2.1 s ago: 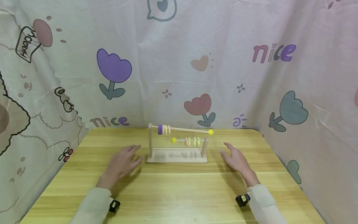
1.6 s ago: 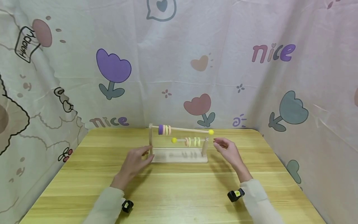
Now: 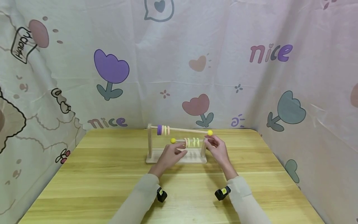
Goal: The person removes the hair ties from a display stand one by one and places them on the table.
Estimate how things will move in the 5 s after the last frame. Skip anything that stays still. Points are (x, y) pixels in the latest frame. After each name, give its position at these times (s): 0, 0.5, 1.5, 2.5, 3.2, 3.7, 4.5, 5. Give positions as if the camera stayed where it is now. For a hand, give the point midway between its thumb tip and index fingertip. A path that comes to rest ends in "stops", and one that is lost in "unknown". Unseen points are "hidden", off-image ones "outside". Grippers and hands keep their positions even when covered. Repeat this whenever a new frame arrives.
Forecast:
peach hair tie: (186, 142) (186, 142) (182, 142) (176, 141) (171, 140) (170, 144) (157, 152) (150, 157)
left hand: (183, 149) (184, 149) (179, 147) (172, 146) (166, 145) (165, 149) (153, 158) (144, 163)

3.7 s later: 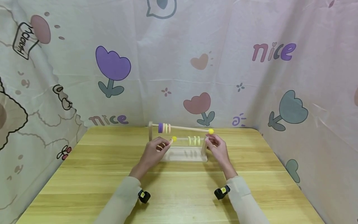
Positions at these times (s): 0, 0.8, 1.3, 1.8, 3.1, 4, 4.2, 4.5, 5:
peach hair tie: (171, 142) (158, 150) (150, 155) (142, 159) (132, 169) (130, 174) stops
left hand: (166, 147) (154, 156) (145, 161) (136, 166) (126, 176) (124, 180) stops

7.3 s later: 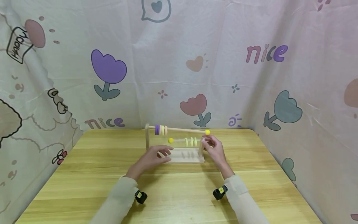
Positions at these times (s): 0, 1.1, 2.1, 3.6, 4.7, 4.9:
yellow hair tie: (187, 142) (186, 143) (180, 143) (175, 142) (171, 141) (171, 141)
left hand: (169, 155) (182, 151) (177, 148) (170, 148) (167, 147) (166, 147)

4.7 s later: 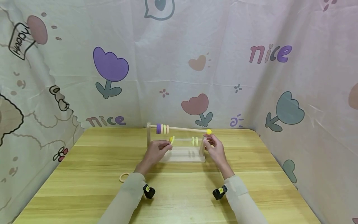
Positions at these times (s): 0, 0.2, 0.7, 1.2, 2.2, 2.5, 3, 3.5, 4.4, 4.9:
yellow hair tie: (172, 141) (172, 141) (170, 141) (168, 145) (160, 154) (157, 155) (152, 157) (145, 160) (140, 168) (139, 172)
left hand: (168, 147) (167, 146) (165, 146) (162, 152) (154, 160) (151, 163) (144, 164) (137, 167) (131, 175) (130, 179)

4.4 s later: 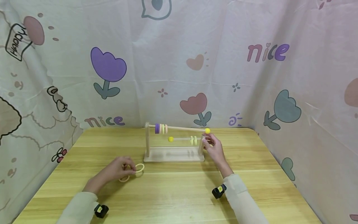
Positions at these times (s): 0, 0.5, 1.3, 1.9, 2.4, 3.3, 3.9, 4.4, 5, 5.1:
yellow hair tie: (139, 168) (138, 172) (137, 175) stops
left hand: (130, 175) (129, 179) (128, 181) (129, 183) (129, 181) (147, 165) (157, 161) (166, 158) (178, 153) (178, 153)

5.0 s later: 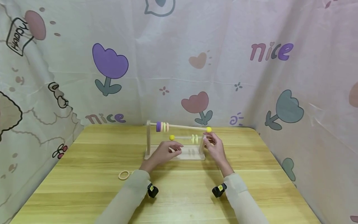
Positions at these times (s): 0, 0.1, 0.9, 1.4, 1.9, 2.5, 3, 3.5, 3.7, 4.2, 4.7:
yellow hair tie: (193, 139) (193, 139) (193, 139) (193, 139) (190, 139) (185, 139) (181, 138) (178, 139) (176, 139) (175, 139) (171, 138)
left hand: (179, 151) (179, 151) (182, 148) (189, 147) (186, 145) (182, 145) (177, 144) (174, 145) (172, 146) (170, 145) (167, 144)

